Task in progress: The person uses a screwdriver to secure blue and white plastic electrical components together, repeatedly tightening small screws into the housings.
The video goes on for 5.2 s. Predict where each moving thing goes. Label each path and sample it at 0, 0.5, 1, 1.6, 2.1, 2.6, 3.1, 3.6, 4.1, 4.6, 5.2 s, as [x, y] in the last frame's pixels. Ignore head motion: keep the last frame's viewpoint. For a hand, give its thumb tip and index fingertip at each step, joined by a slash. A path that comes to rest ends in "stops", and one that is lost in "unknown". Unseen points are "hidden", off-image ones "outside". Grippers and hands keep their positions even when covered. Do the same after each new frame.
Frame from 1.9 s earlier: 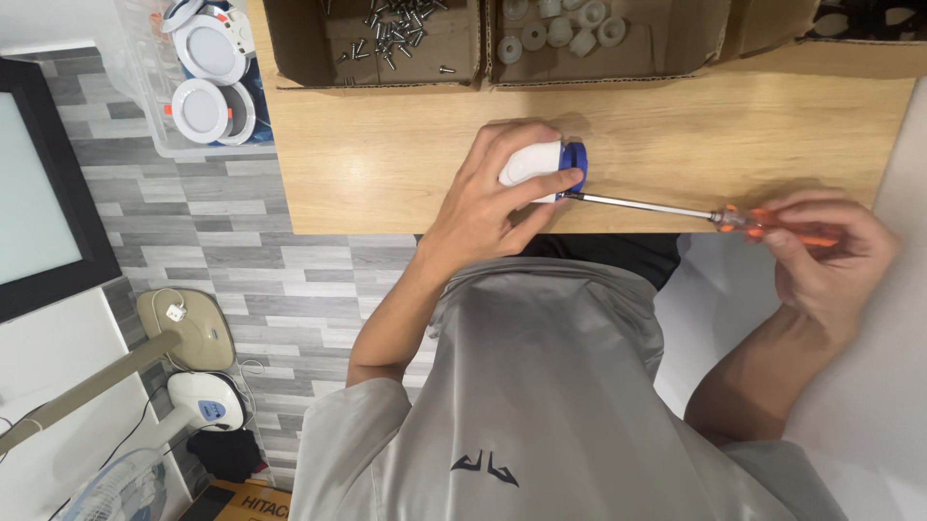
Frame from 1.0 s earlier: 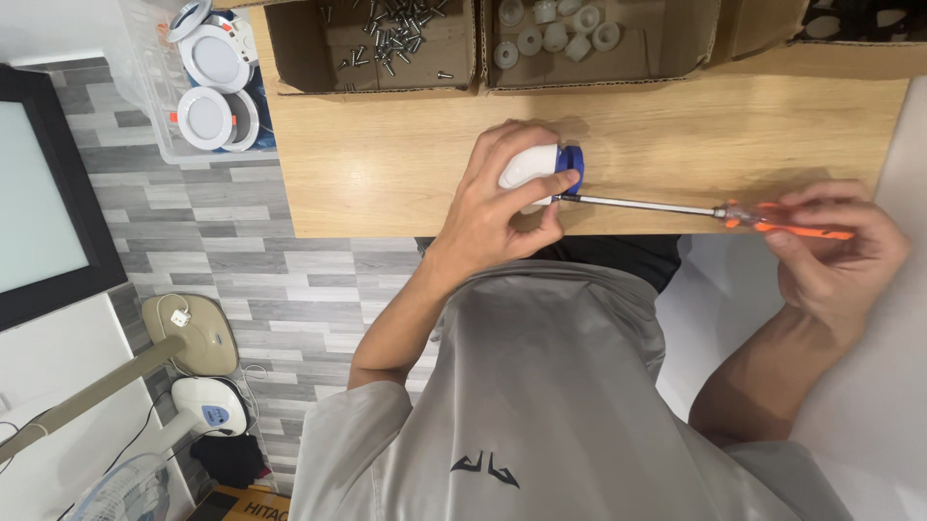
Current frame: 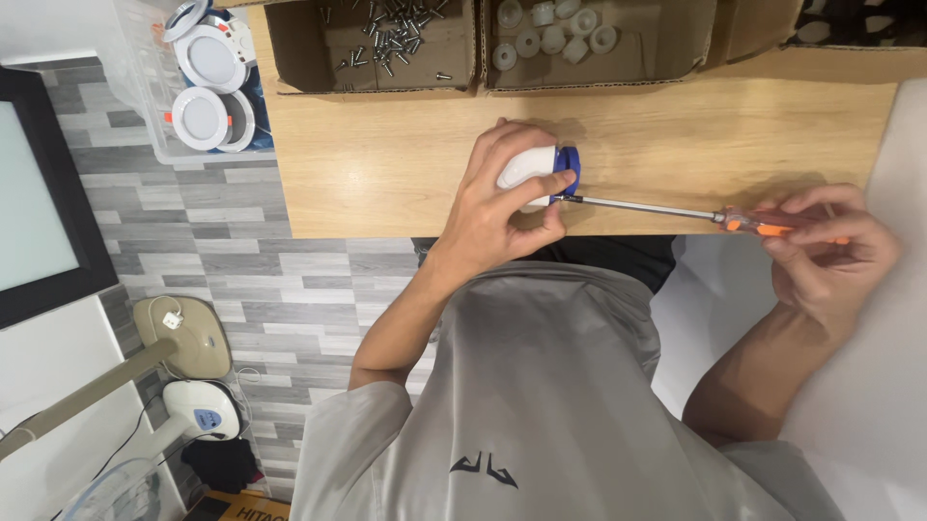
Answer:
orange-handled screwdriver: [714, 217] [723, 230] [741, 230] [749, 227] [747, 221] [737, 221] [722, 207] [716, 206] [701, 209] stops
small silver screw: [556, 198] [564, 202] [580, 211] hidden hidden hidden hidden hidden hidden hidden hidden
left hand: [554, 193]/[569, 179] [565, 199]/[558, 187] [579, 215]/[580, 211] [426, 48]/[394, 65] [576, 218]/[558, 145] [579, 205]/[562, 163] [571, 198]/[562, 173] [569, 199]/[565, 176] stops
right hand: [766, 239]/[794, 237] [778, 256]/[807, 265] [810, 259]/[844, 268] [819, 256]/[852, 262] [856, 237]/[874, 220] [840, 221]/[856, 213] [822, 225]/[838, 207] [815, 220]/[826, 203] [806, 192]/[786, 207] [759, 235]/[781, 217] [768, 216]/[766, 207]

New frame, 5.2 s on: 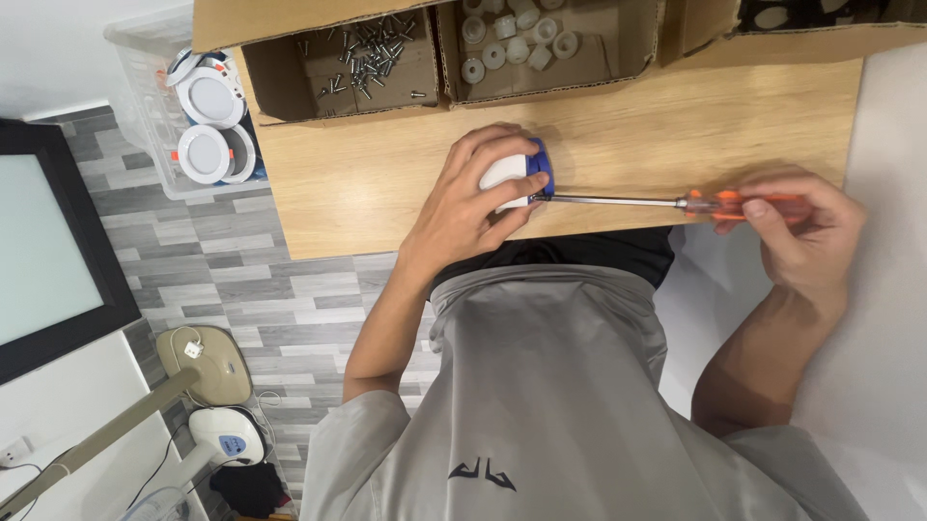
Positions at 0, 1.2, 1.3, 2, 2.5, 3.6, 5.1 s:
orange-handled screwdriver: [678, 203] [678, 201] [676, 204] [676, 206] [680, 205] [682, 200] [696, 195]
right hand: [747, 200]/[745, 191] [776, 215]/[748, 182] [767, 168]/[732, 190] [769, 183]/[733, 187] [733, 222]/[768, 199] [732, 215]/[757, 201] [753, 212]/[783, 215]

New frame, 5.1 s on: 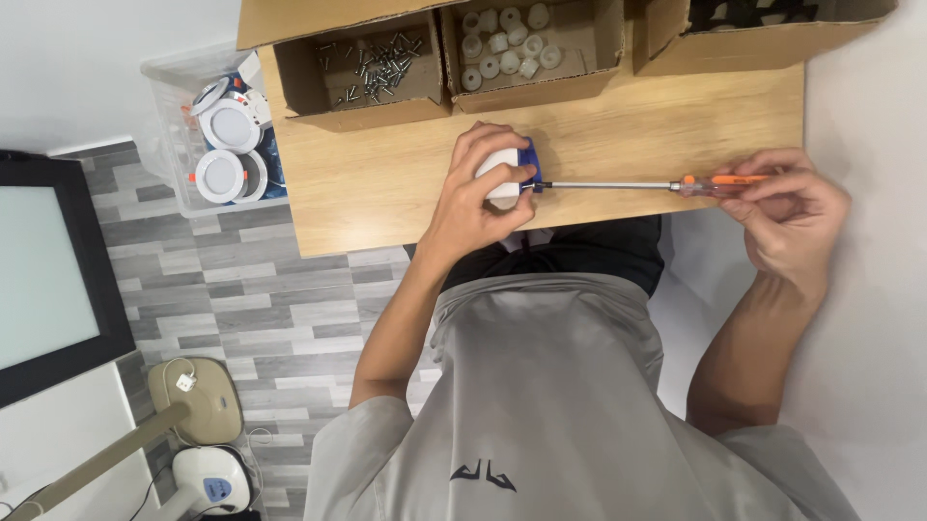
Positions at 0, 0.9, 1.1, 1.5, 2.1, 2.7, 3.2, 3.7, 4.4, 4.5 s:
orange-handled screwdriver: [671, 187] [684, 183] [692, 174] [681, 171] [637, 148] [634, 148] [646, 150] [636, 134] stops
blue socket with hinged lid: [530, 164] [522, 186] [522, 186] [522, 186] [531, 181] [516, 184] [542, 175] [560, 163] [141, 314] [89, 410]
white plastic socket housing: [498, 172] [490, 187] [490, 187] [490, 187] [505, 179] [519, 185] stops
black rubber gasket: hidden hidden hidden hidden hidden hidden [558, 178] [575, 160] [795, 8] hidden
small silver screw: [527, 185] [534, 176] [466, 128] hidden hidden hidden hidden hidden hidden hidden
left hand: [528, 186]/[529, 178] [529, 182]/[524, 178] [467, 134]/[464, 132] [442, 124]/[412, 125] [556, 215]/[537, 150] [554, 221]/[509, 150] [568, 223]/[553, 146] [581, 215]/[573, 141] [248, 301]/[261, 99] [202, 248]/[299, 279]
right hand: [723, 199]/[749, 200] [732, 205]/[762, 208] [740, 200]/[767, 204] [727, 189]/[752, 196] [675, 167]/[693, 160] [658, 167]/[677, 161] [650, 160]/[659, 144] [595, 127]/[586, 133] [873, 17]/[848, 5] [855, 9]/outside

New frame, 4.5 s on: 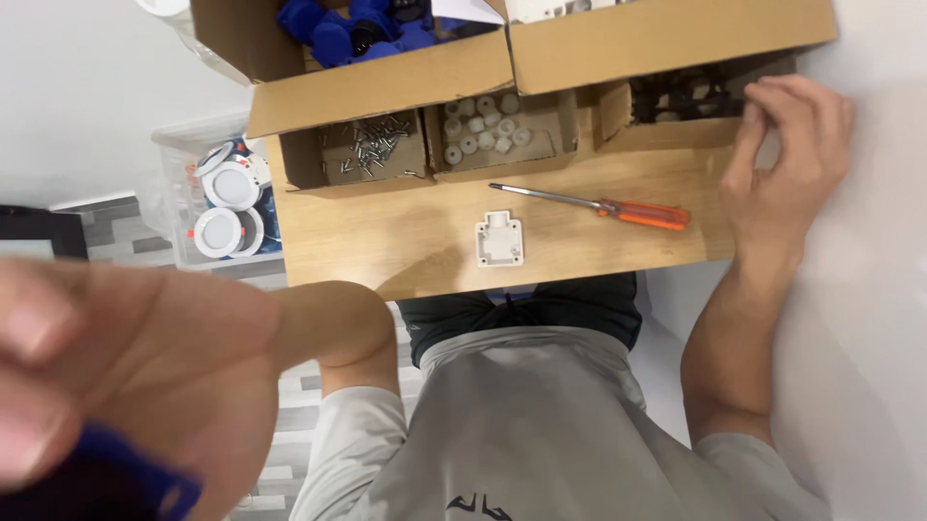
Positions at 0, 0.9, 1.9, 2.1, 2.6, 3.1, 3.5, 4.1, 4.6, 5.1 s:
orange-handled screwdriver: [594, 204] [591, 191] [565, 47] [558, 48] [565, 31] [561, 41] [562, 39] [556, 40] outside [551, 40]
blue socket with hinged lid: [94, 480] outside [222, 39] [242, 32] outside outside [262, 2] [242, 10] outside [279, 18]
left hand: [204, 328]/[287, 347] outside outside outside outside outside outside outside outside outside
right hand: [768, 104]/[752, 92] [595, 193]/[580, 187] [559, 42]/[514, 70] [546, 55]/[509, 80] [618, 39]/[488, 53] [601, 10]/[493, 48] [599, 23]/[494, 56] [559, 23]/[487, 61] [563, 9]/[471, 32] [586, 25]/[486, 64]

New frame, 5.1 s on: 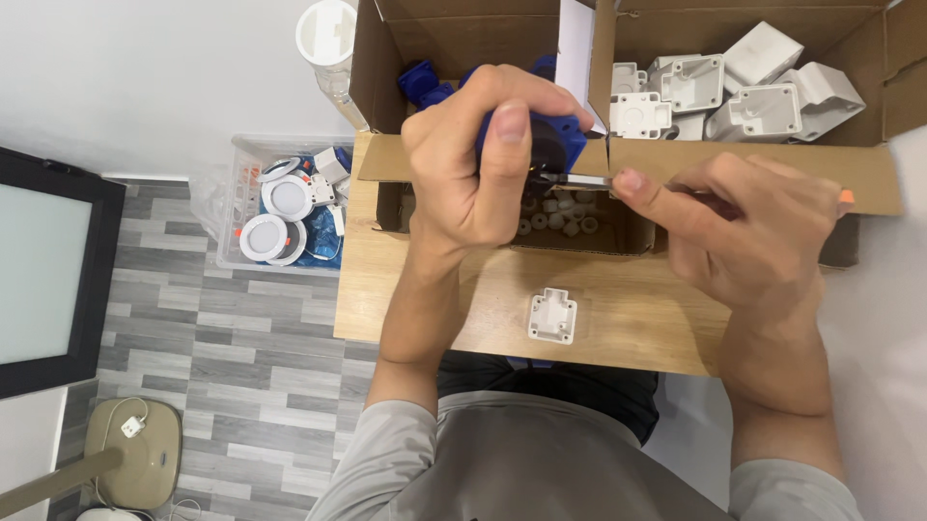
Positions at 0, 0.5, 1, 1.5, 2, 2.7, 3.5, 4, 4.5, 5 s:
orange-handled screwdriver: [710, 191] [772, 201] [736, 224] [737, 234] [679, 225] [862, 207] [757, 441] [872, 357] [772, 222] [749, 204]
blue socket with hinged lid: [536, 149] [514, 142] [515, 175] [529, 179] [515, 189] [411, 87] [442, 95] [547, 130] [643, 141] [661, 132]
left hand: [513, 107]/[566, 113] [478, 119]/[530, 101] [473, 139]/[532, 126] [495, 134]/[554, 138] [469, 158]/[534, 146] [365, 138]/[370, 42] [470, 176]/[385, 5] [614, 194]/[526, 43] [657, 163]/[709, 74] [646, 151]/[712, 29]
right hand: [717, 173]/[624, 184] [770, 172]/[678, 196] [697, 200]/[627, 222] [663, 240]/[617, 226] [646, 201]/[594, 229] [807, 200]/[817, 160] outside/[873, 504] [770, 373]/[756, 405] [663, 196]/[721, 127] [662, 152]/[698, 114]

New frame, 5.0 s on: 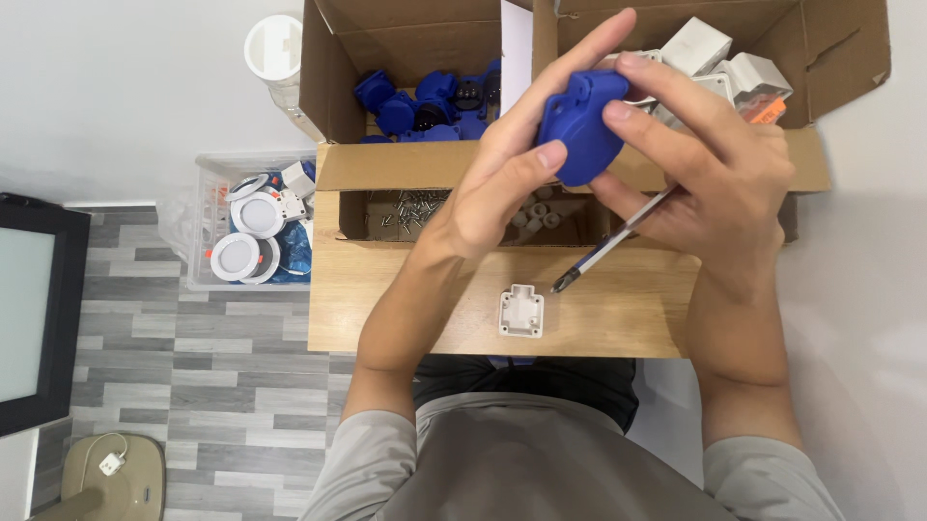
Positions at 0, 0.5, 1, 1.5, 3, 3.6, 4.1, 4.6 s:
orange-handled screwdriver: [671, 191] [665, 198] [723, 210] [758, 134] [754, 203] [704, 206] stops
blue socket with hinged lid: [582, 129] [578, 142] [584, 165] [591, 170] [579, 190] [585, 202] stops
left hand: [559, 147]/[618, 30] [553, 121]/[623, 38] [549, 120]/[642, 77] [561, 125]/[648, 102] [537, 150]/[654, 106] [536, 166]/[654, 107] [534, 170]/[653, 107] [534, 174]/[652, 109]
right hand: [590, 147]/[615, 110] [574, 169]/[612, 124] [693, 201]/[641, 124] [745, 97]/[651, 133] [723, 192]/[662, 150] [614, 272]/[639, 148] [600, 269]/[638, 150] [567, 249]/[630, 157]

